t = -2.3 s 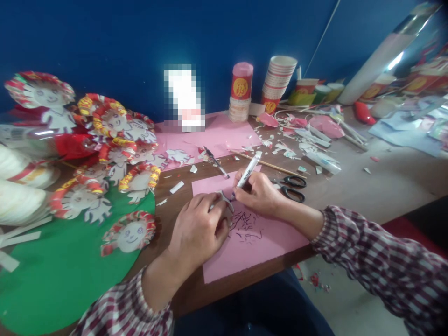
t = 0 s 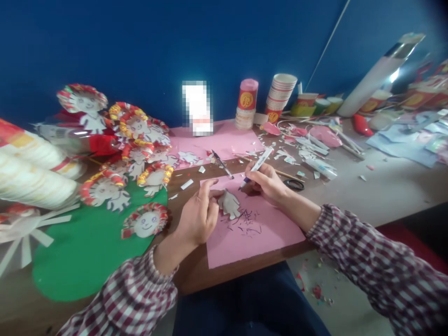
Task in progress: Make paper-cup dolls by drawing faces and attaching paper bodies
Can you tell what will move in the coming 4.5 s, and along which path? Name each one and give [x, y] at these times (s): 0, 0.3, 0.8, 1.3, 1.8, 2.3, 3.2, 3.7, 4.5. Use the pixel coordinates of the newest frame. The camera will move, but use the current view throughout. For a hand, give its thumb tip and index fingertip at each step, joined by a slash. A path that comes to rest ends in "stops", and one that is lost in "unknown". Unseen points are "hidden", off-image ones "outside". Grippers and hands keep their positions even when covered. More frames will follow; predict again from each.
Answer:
white marker pen: [258, 164] [258, 164] [258, 165] [257, 165] [257, 165] [257, 166] [256, 179] [246, 185] [260, 207]
white paper doll body cutout: [230, 204] [227, 205] [229, 206] [229, 207] [231, 207] [230, 203] [228, 206] [229, 209] [230, 246]
left hand: [213, 199]/[218, 181] [212, 196]/[215, 180] [218, 203]/[223, 185] [217, 204]/[223, 188] [219, 204]/[224, 187] [227, 210]/[231, 204] [219, 200]/[218, 188] [219, 200]/[218, 197] [231, 242]/[218, 228]
right hand: [246, 174]/[250, 176] [245, 175]/[249, 175] [245, 175]/[249, 176] [245, 175]/[249, 177] [244, 175]/[248, 177] [244, 175]/[248, 177] [246, 176]/[236, 169] [243, 185]/[234, 169] [247, 255]/[245, 219]

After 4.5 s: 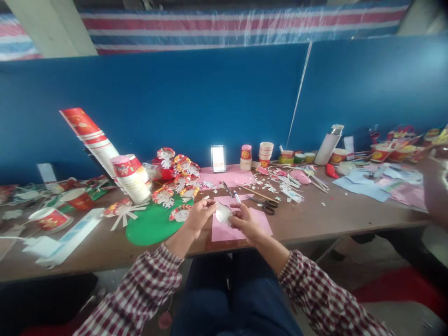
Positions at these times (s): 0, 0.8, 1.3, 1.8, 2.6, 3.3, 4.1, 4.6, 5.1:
white paper doll body cutout: [223, 214] [219, 211] [221, 195] [222, 191] [224, 184] stops
black-handled scissors: [265, 204] [263, 203] [261, 195] [236, 193] stops
left hand: [222, 206]/[219, 207] [222, 211]/[218, 212] [224, 194]/[218, 196] unknown
right hand: [229, 218]/[232, 207] [270, 204]/[265, 204] [259, 198]/[256, 196] [230, 193]/[230, 190] [231, 199]/[227, 194] [230, 198]/[229, 196] stops

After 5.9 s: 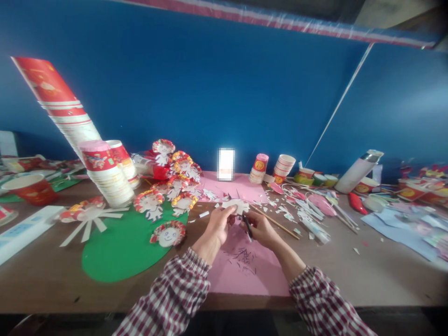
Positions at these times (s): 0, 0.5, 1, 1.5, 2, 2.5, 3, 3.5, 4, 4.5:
white paper doll body cutout: [237, 205] [230, 203] [227, 202] [225, 202] [227, 203] stops

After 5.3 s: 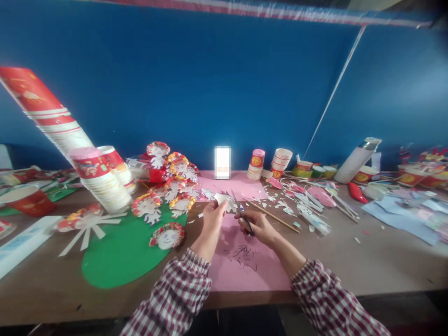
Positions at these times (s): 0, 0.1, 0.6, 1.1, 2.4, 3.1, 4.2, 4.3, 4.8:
white paper doll body cutout: [224, 201] [224, 201] [226, 202] [226, 203] [220, 200] [216, 196] stops
left hand: [227, 202]/[221, 209] [228, 202]/[222, 209] [228, 201]/[222, 208] [228, 201]/[224, 207] [222, 200]/[216, 205] [224, 200]/[220, 201] stops
right hand: [238, 220]/[235, 220] [238, 220]/[235, 220] [238, 220]/[234, 220] [237, 220]/[234, 220] [239, 221]/[236, 221] [236, 227]/[235, 227] stops

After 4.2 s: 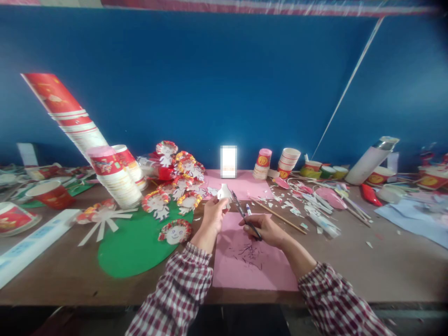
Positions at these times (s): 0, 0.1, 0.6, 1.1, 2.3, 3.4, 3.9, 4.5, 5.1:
white marker pen: [250, 214] [250, 214] [250, 214] [250, 214] [250, 214] [250, 214] [250, 214] [250, 214] [260, 219]
black-handled scissors: [243, 214] [243, 214] [243, 214] [242, 214] [245, 214] [266, 202] [266, 204] [274, 203] [280, 209]
right hand: [242, 228]/[240, 227] [242, 227]/[240, 227] [241, 228]/[240, 228] [242, 227]/[241, 228] [244, 225]/[243, 227] [265, 210]/[267, 211] [266, 208]/[268, 202] [276, 208]/[276, 206] [251, 215]/[256, 216]

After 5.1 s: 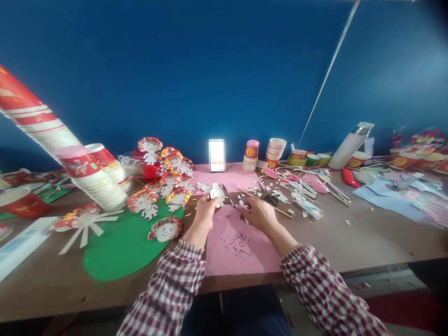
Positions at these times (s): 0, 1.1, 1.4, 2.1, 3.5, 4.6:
white marker pen: [243, 208] [260, 201] [261, 205] [261, 204] [254, 208] [219, 170]
white paper doll body cutout: [216, 193] [224, 211] [221, 209] [216, 214] [217, 215] [215, 209]
left hand: [222, 197]/[219, 195] [217, 223]/[221, 217] [221, 224]/[225, 218] [217, 230]/[220, 222] [209, 236]/[214, 233] [214, 219]/[216, 223]
right hand: [240, 206]/[246, 207] [245, 201]/[244, 200] [244, 202]/[244, 201] [249, 200]/[242, 193] [250, 197]/[243, 192] [245, 186]/[244, 190]

